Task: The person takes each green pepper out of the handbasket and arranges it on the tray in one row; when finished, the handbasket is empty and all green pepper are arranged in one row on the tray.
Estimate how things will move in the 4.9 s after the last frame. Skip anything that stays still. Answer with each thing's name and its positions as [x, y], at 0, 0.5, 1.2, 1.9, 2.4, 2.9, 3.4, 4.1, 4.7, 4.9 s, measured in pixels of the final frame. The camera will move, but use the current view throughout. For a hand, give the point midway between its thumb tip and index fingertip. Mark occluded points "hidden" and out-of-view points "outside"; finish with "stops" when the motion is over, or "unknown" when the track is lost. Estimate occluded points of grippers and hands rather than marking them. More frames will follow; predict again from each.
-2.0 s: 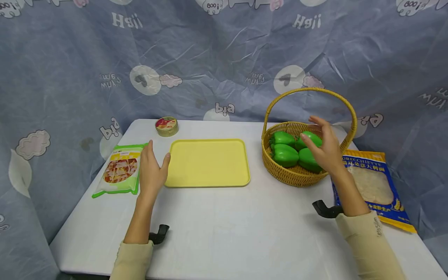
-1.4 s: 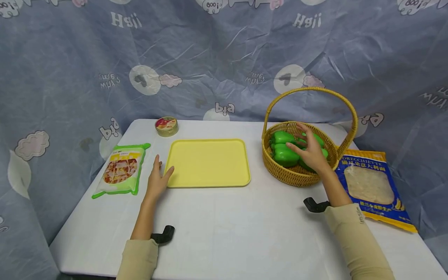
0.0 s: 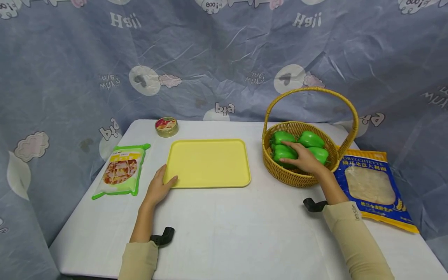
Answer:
green bell pepper: [285, 156] [285, 156] [285, 156] [285, 156] [286, 156] [293, 152] [298, 141] [226, 131] [218, 146] [218, 147]
right hand: [287, 151] [287, 151] [286, 151] [287, 151] [288, 149] [296, 145] [298, 138] [229, 127] [221, 140] [221, 141]

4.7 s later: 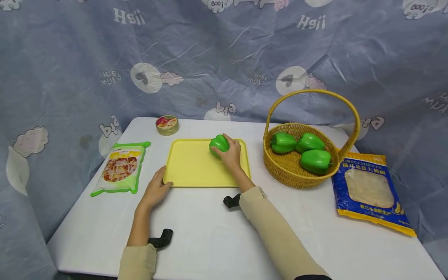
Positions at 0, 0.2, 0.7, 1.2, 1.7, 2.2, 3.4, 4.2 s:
green bell pepper: [220, 145] [219, 147] [203, 147] [183, 147] [175, 148] stops
right hand: [223, 140] [223, 141] [209, 145] [192, 146] [184, 147] [186, 147] [292, 135] [325, 144]

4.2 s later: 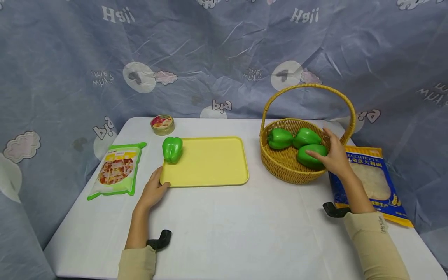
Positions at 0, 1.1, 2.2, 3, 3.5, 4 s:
green bell pepper: [311, 156] [311, 157] [309, 157] [308, 157] [308, 153] [293, 147]
right hand: [322, 139] [315, 151] [314, 152] [313, 152] [315, 147] [300, 145]

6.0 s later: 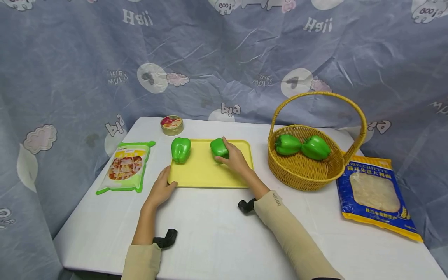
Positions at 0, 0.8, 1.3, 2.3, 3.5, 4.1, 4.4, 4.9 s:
green bell pepper: [220, 149] [197, 151] [198, 151] stops
right hand: [224, 147] [203, 147] [204, 146] [285, 127] [290, 138] [290, 142] [290, 143] [296, 141]

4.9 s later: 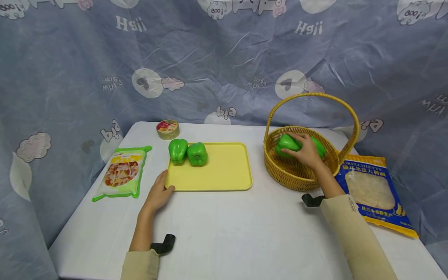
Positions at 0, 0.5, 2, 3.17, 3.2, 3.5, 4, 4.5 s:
green bell pepper: [288, 145] [286, 150] [223, 147] [216, 149] stops
right hand: [291, 141] [291, 146] [228, 142] [221, 148] [221, 148] [222, 149] [226, 147] [260, 143]

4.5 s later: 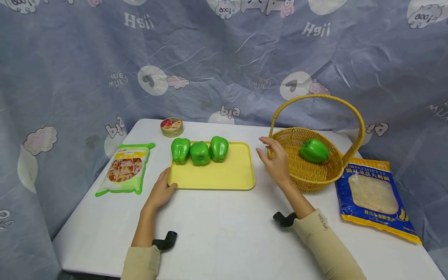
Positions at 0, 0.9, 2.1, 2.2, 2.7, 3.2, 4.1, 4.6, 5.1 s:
green bell pepper: [314, 151] [314, 151] [308, 152] [308, 151] [310, 149] [306, 148] [242, 148] [240, 150] [238, 149]
right hand: [264, 144] [324, 137] [312, 147] [311, 147] [316, 145] [313, 145] [249, 145] [247, 146] [244, 147]

